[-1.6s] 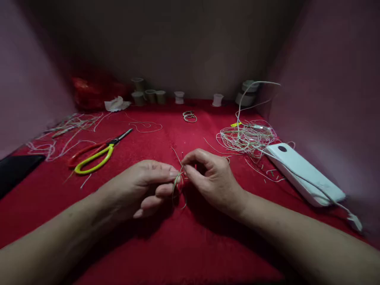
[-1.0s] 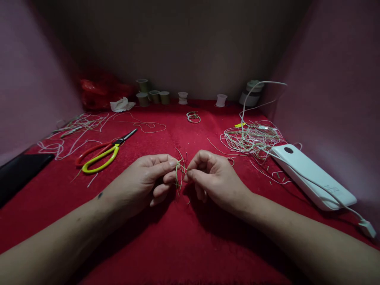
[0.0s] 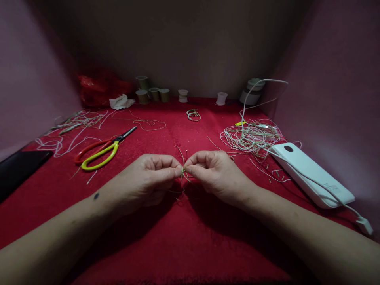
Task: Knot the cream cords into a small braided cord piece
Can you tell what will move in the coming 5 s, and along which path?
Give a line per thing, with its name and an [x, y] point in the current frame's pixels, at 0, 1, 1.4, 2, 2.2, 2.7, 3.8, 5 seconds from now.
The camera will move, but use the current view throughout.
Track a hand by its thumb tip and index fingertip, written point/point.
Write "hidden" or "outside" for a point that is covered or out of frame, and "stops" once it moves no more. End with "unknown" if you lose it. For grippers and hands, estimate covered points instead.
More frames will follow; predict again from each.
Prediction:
small knotted cream cord piece: [183, 172] [182, 171] [181, 168] [181, 168] [180, 164] [183, 166] [184, 172] [184, 171]
left hand: [185, 169]/[177, 177] [182, 169]/[176, 175] [181, 168]/[176, 175] [182, 167]/[178, 174] [180, 163]/[175, 169] [183, 165]/[178, 172] [187, 171]/[179, 180] [186, 168]/[181, 178]
right hand: [186, 169]/[186, 174] [201, 155]/[196, 160] [190, 168]/[180, 166] [191, 169]/[187, 174] [190, 171]/[189, 174] [185, 167]/[192, 168] [184, 171]/[186, 174] [185, 168]/[189, 172]

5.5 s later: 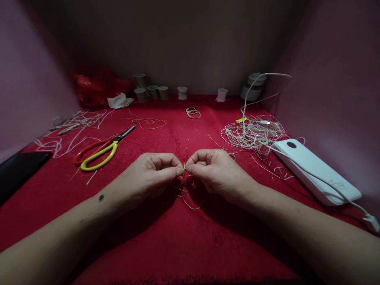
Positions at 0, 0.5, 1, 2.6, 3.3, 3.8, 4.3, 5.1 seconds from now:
small knotted cream cord piece: [184, 170] [184, 170] [186, 170] [189, 160] [183, 168] [182, 165] [173, 163] [172, 159]
right hand: [186, 169]/[187, 171] [186, 173]/[186, 173] [186, 172]/[190, 174] [189, 161]/[198, 163] [179, 167]/[185, 173] [183, 167]/[180, 169] [182, 167]/[177, 163] [189, 164]/[190, 169]

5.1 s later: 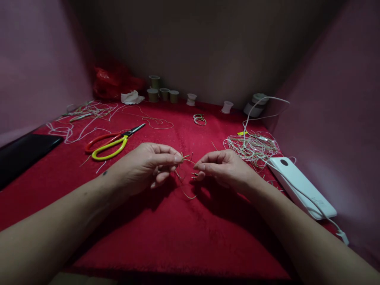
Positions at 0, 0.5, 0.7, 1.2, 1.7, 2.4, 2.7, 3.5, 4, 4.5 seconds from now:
small knotted cream cord piece: [182, 160] [186, 164] [186, 164] [188, 166] [187, 165] [189, 166] [191, 166] [192, 169] [189, 167] [188, 169]
left hand: [183, 161]/[179, 164] [186, 162]/[180, 175] [185, 160]/[181, 176] [189, 167]/[183, 176] [188, 168]/[185, 172] [189, 169]/[187, 172] [190, 169]/[188, 170] [192, 168]/[192, 172] [191, 167]/[189, 171] [186, 172]/[186, 175]

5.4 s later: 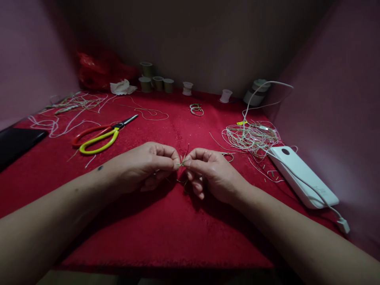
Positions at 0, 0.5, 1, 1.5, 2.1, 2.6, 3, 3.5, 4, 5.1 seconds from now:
small knotted cream cord piece: [182, 163] [182, 163] [188, 158] [190, 156] [190, 157] [189, 157] [189, 157] [193, 157] [192, 157] [190, 160]
left hand: [182, 168]/[177, 170] [182, 168]/[177, 172] [169, 148]/[170, 152] [180, 163]/[191, 147] [176, 180]/[186, 180] unknown
right hand: [182, 162]/[190, 165] [182, 164]/[189, 172] [189, 156]/[195, 165] [191, 154]/[195, 163] [190, 155]/[195, 165] [190, 156]/[195, 165] [189, 156]/[194, 165] [188, 156]/[193, 166] [189, 156]/[194, 165] [187, 160]/[190, 166]

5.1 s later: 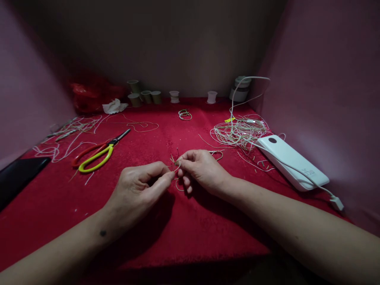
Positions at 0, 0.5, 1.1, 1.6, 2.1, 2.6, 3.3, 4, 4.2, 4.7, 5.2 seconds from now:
left hand: [175, 173]/[164, 191] [174, 171]/[166, 188] [178, 168]/[175, 178] [172, 167]/[170, 174] [174, 167]/[174, 173] [172, 168]/[170, 173] [169, 170]/[169, 176] [174, 169]/[175, 173] [173, 167]/[172, 173] [172, 172]/[172, 178] [169, 178]/[172, 179]

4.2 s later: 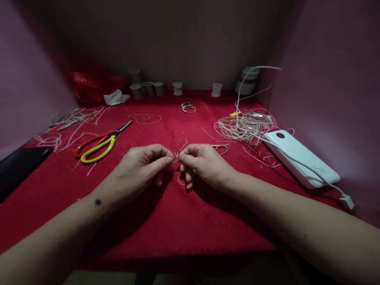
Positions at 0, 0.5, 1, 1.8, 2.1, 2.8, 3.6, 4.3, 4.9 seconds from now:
left hand: [176, 159]/[175, 166] [175, 164]/[174, 170] [171, 171]/[174, 171] [170, 160]/[171, 156] [168, 158]/[168, 161] [162, 152]/[158, 155] [166, 156]/[166, 145] [172, 162]/[175, 149] [178, 159]/[177, 162]

